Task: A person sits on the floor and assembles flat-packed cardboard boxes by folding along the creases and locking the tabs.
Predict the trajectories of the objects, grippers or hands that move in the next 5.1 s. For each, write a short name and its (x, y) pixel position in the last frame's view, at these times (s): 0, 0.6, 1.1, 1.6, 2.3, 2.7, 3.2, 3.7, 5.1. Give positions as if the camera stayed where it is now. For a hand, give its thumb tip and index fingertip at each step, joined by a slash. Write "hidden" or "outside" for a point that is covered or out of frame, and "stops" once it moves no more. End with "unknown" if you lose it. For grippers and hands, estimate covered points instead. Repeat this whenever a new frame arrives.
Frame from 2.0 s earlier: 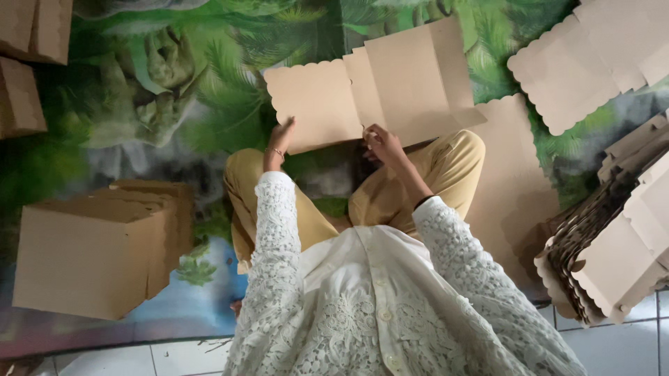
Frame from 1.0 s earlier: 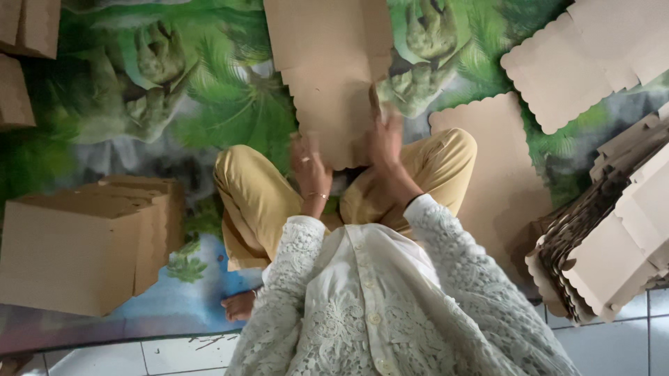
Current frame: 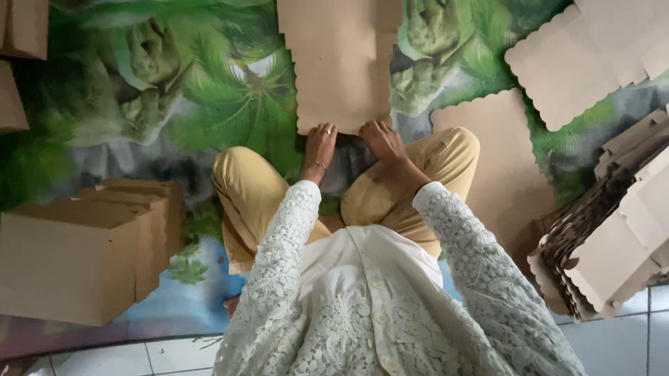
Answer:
brown cardboard box blank: (340, 40) (337, 38) (337, 38) (337, 38) (338, 37) (341, 35) (349, 45) (341, 70) (287, 89)
left hand: (334, 133)/(336, 129) (332, 122)/(334, 116) (337, 127)/(329, 119) (321, 129)/(308, 124) (308, 130)/(293, 120) (309, 132)/(298, 121) (334, 142)/(332, 138) (338, 109)/(327, 108) (335, 137)/(335, 133)
right hand: (362, 135)/(364, 131) (365, 121)/(368, 111) (348, 129)/(365, 115) (356, 123)/(370, 106) (388, 128)/(399, 103) (392, 126)/(403, 107) (354, 145)/(352, 138) (366, 175)/(365, 170) (362, 142)/(362, 134)

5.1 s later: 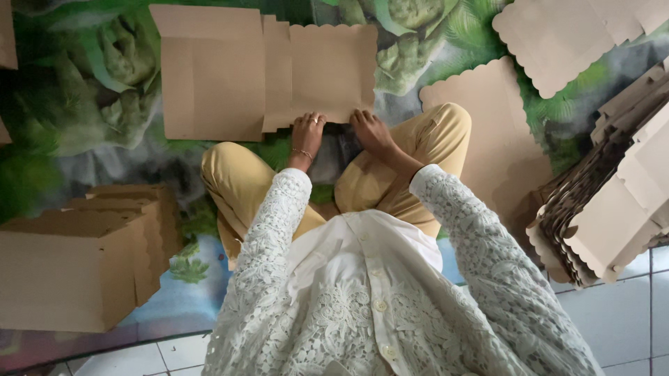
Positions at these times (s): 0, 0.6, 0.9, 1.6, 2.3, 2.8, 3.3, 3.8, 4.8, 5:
brown cardboard box blank: (270, 75) (271, 72) (268, 71) (267, 70) (267, 74) (267, 66) (268, 69) (267, 69) (295, 61) (293, 63)
left hand: (325, 122)/(325, 117) (327, 106)/(323, 100) (332, 110)/(323, 104) (334, 112)/(321, 105) (326, 112)/(319, 106) (297, 109)/(282, 105) (298, 110)/(283, 107) (296, 109)/(283, 107) (303, 111)/(304, 106) (299, 103)/(301, 102)
right hand: (353, 125)/(353, 117) (355, 109)/(357, 95) (355, 108)/(355, 98) (355, 104)/(360, 96) (340, 114)/(347, 99) (348, 108)/(361, 85) (368, 114)/(374, 90) (373, 108)/(375, 89) (349, 115)/(343, 107) (333, 111)/(333, 104)

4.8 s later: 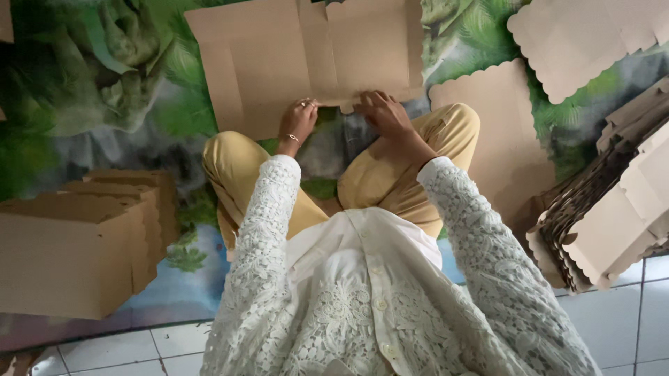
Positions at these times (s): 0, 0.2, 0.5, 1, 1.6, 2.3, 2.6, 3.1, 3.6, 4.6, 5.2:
brown cardboard box blank: (311, 57) (309, 59) (311, 59) (312, 60) (312, 59) (311, 54) (326, 47) (353, 47) stops
left hand: (316, 109)/(317, 103) (312, 101)/(315, 99) (318, 99)/(312, 82) (322, 102)/(311, 92) (310, 99)/(308, 97) (323, 108)/(308, 98) (315, 125)/(307, 93) (331, 101)/(326, 102) (333, 97)/(328, 79) (328, 110)/(316, 86) (327, 102)/(314, 79)
right hand: (363, 116)/(358, 107) (347, 110)/(348, 103) (337, 99)/(341, 90) (335, 98)/(343, 87) (340, 97)/(344, 87) (334, 94)/(328, 74) (349, 86)/(351, 82) (361, 112)/(360, 86) (360, 89)/(362, 85) (342, 97)/(340, 92) (367, 79)/(366, 76)

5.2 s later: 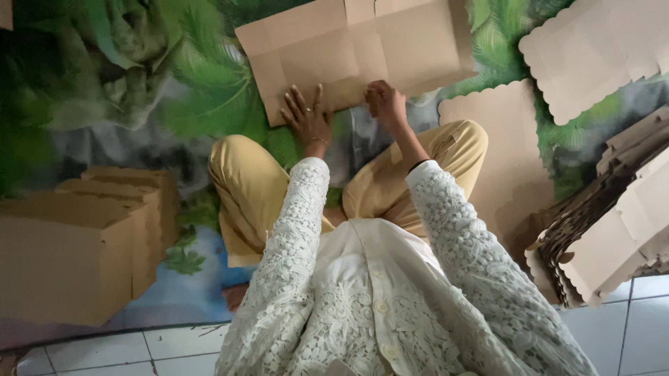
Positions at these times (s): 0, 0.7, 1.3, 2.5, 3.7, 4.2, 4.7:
brown cardboard box blank: (358, 54) (357, 54) (358, 52) (365, 55) (365, 56) (369, 53) (373, 50)
left hand: (330, 108)/(319, 84) (336, 105)/(318, 81) (311, 109)/(297, 85) (317, 121)/(306, 107) (271, 111)/(261, 94) (311, 128)/(310, 125) (349, 153)/(341, 138)
right hand: (372, 88)/(371, 84) (350, 105)/(359, 94) (346, 99)/(357, 90) (327, 114)/(334, 98) (378, 95)/(386, 82) (332, 116)/(330, 110) (381, 118)/(382, 118)

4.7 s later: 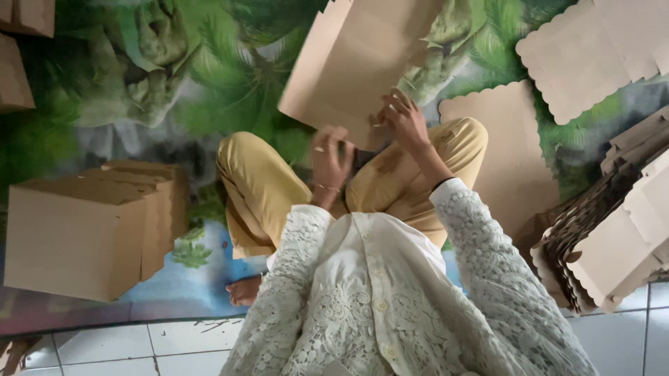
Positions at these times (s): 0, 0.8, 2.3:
left hand: (349, 144)/(341, 129) (309, 111)/(305, 111) (309, 126)/(306, 120)
right hand: (381, 113)/(382, 113) (328, 113)/(308, 92) (395, 116)/(394, 110)

